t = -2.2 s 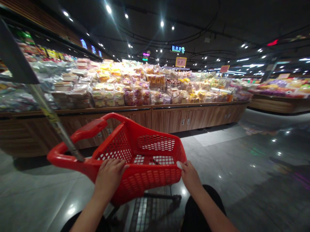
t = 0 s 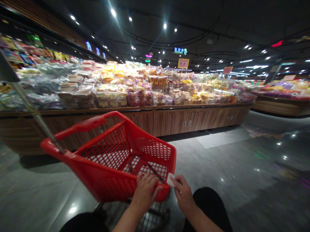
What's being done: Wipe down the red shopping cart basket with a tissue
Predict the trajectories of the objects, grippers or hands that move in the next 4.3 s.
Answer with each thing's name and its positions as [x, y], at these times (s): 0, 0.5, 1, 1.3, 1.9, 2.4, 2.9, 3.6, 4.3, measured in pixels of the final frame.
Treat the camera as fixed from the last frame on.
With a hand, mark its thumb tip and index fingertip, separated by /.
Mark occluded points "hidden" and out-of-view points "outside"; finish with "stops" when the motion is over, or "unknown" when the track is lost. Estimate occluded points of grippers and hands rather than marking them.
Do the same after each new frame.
red shopping cart: [121, 161] [121, 160] [122, 156] [124, 156] [127, 156] [128, 155] [127, 156] [130, 157] [134, 155]
white tissue: [170, 180] [169, 182] [169, 182] [173, 167] [169, 171] [165, 173] [161, 179] [170, 168] [166, 174]
left hand: [160, 185]/[159, 184] [158, 188]/[157, 188] [158, 191]/[155, 188] [157, 188]/[155, 186] [154, 188]/[149, 185] [163, 181]/[160, 185] [156, 187]/[154, 192] [152, 192]/[148, 199] [146, 192]/[141, 199]
right hand: [177, 184]/[169, 176] [175, 186]/[167, 179] [174, 185]/[166, 179] [177, 172]/[170, 165] [173, 178]/[166, 170] [170, 177]/[162, 172] [168, 181]/[160, 174] [174, 174]/[166, 168] [173, 179]/[164, 171]

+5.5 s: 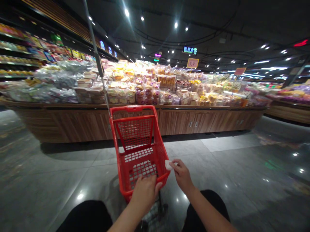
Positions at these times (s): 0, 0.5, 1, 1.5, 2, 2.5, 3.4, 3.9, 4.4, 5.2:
red shopping cart: [139, 153] [138, 155] [137, 156] [137, 158] [141, 157] [144, 156] [145, 152] [145, 154] [144, 156] [141, 161]
white tissue: [168, 165] [164, 161] [161, 165] [162, 163] [161, 174] [155, 183] [155, 167] [153, 172] [157, 164] [154, 167]
left hand: [159, 182]/[156, 183] [160, 182]/[157, 186] [155, 185]/[152, 190] [152, 195]/[149, 199] [149, 196]/[144, 202] [145, 194]/[139, 199] [151, 182]/[147, 184] [149, 183]/[146, 187] [141, 187]/[138, 196] [130, 193]/[128, 202]
right hand: [177, 169]/[169, 163] [171, 165]/[163, 161] [169, 169]/[160, 166] [169, 167]/[160, 164] [168, 178]/[159, 177] [162, 185]/[154, 185] [159, 169]/[153, 166] [158, 173]/[152, 171] [159, 167]/[154, 166] [158, 168]/[152, 166]

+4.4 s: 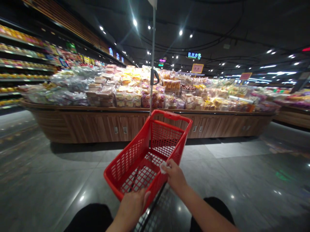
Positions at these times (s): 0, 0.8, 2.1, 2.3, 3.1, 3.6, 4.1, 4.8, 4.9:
red shopping cart: [150, 159] [148, 164] [147, 162] [147, 162] [146, 164] [144, 164] [141, 165] stops
white tissue: [163, 168] [160, 171] [174, 154] [173, 157] [177, 155] [189, 149] [188, 149] [195, 144] [192, 146]
left hand: [147, 191]/[144, 199] [137, 196]/[134, 205] [146, 180]/[144, 185] [145, 181]/[143, 187] [140, 183]/[138, 188] [134, 185]/[132, 190] [129, 183]/[127, 188] [161, 163]/[157, 166] [160, 163]/[157, 166]
right hand: [165, 171]/[160, 170] [165, 172]/[158, 170] [177, 159]/[170, 156] [177, 161]/[169, 158] [181, 160]/[173, 156] [192, 153]/[185, 148] [191, 154]/[184, 148] [198, 149]/[191, 145] [197, 150]/[190, 145]

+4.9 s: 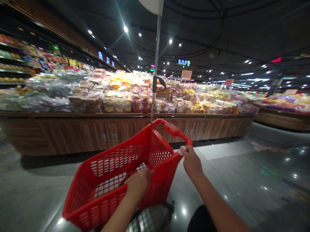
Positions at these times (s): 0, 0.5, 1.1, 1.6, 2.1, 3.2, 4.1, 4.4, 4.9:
red shopping cart: [127, 175] [125, 175] [124, 174] [125, 174] [125, 174] [123, 173] [124, 170] [128, 169] [125, 171]
white tissue: [182, 151] [175, 157] [161, 168] [170, 166] [186, 151] [174, 157] [163, 175] [175, 167] [179, 157]
left hand: [150, 171]/[147, 175] [147, 171]/[144, 176] [144, 172]/[141, 178] [144, 173]/[139, 179] [143, 173]/[139, 179] [139, 174]/[135, 180] [160, 169]/[162, 163] stops
right hand: [187, 155]/[180, 150] [184, 159]/[175, 153] [168, 172]/[160, 167] [178, 168]/[171, 162] [187, 160]/[181, 153] [178, 157]/[173, 157] [171, 185]/[164, 179] [179, 179]/[172, 172] [187, 161]/[179, 158]

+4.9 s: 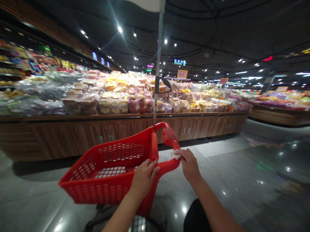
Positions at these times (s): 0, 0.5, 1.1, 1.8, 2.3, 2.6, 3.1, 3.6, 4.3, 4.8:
red shopping cart: [122, 171] [121, 171] [122, 170] [124, 171] [124, 170] [125, 171] [127, 168] [126, 170] [126, 168] [127, 165]
white tissue: [175, 155] [172, 154] [171, 147] [177, 161] [175, 156] [172, 154] [163, 158] [156, 158] [161, 154] [167, 150]
left hand: [158, 167]/[159, 163] [157, 168]/[158, 165] [156, 168]/[156, 166] [154, 171]/[155, 167] [152, 173]/[153, 168] [146, 176]/[148, 170] [154, 188]/[153, 171] [165, 181]/[165, 170] [160, 187]/[161, 173] [152, 189]/[155, 174]
right hand: [183, 159]/[175, 156] [174, 150]/[172, 157] [177, 148]/[170, 151] [179, 171]/[176, 164] [181, 161]/[176, 157] [177, 158]/[171, 154] [169, 162]/[160, 160] [159, 156]/[160, 161] [168, 152]/[161, 158] [171, 162]/[165, 155]

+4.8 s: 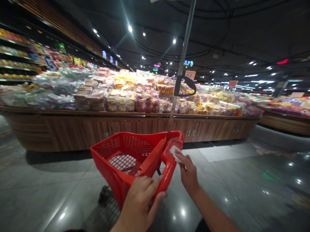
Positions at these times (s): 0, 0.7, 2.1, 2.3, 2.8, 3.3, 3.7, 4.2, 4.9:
white tissue: [176, 153] [178, 153] [173, 142] [170, 141] [163, 146] [157, 160] [156, 166] [170, 153] [170, 144]
left hand: [162, 194]/[164, 178] [155, 199]/[158, 181] [158, 195]/[166, 178] [160, 194]/[167, 177] [159, 193]/[166, 176] [159, 193]/[167, 177] [160, 190]/[168, 176] [157, 192]/[166, 176] [154, 194]/[162, 177]
right hand: [180, 166]/[174, 158] [180, 164]/[178, 152] [178, 143]/[172, 143] [174, 141]/[170, 143] [164, 146]/[165, 150] [162, 154]/[159, 159] [161, 163]/[160, 167] [168, 145]/[163, 147] [170, 159]/[165, 149]

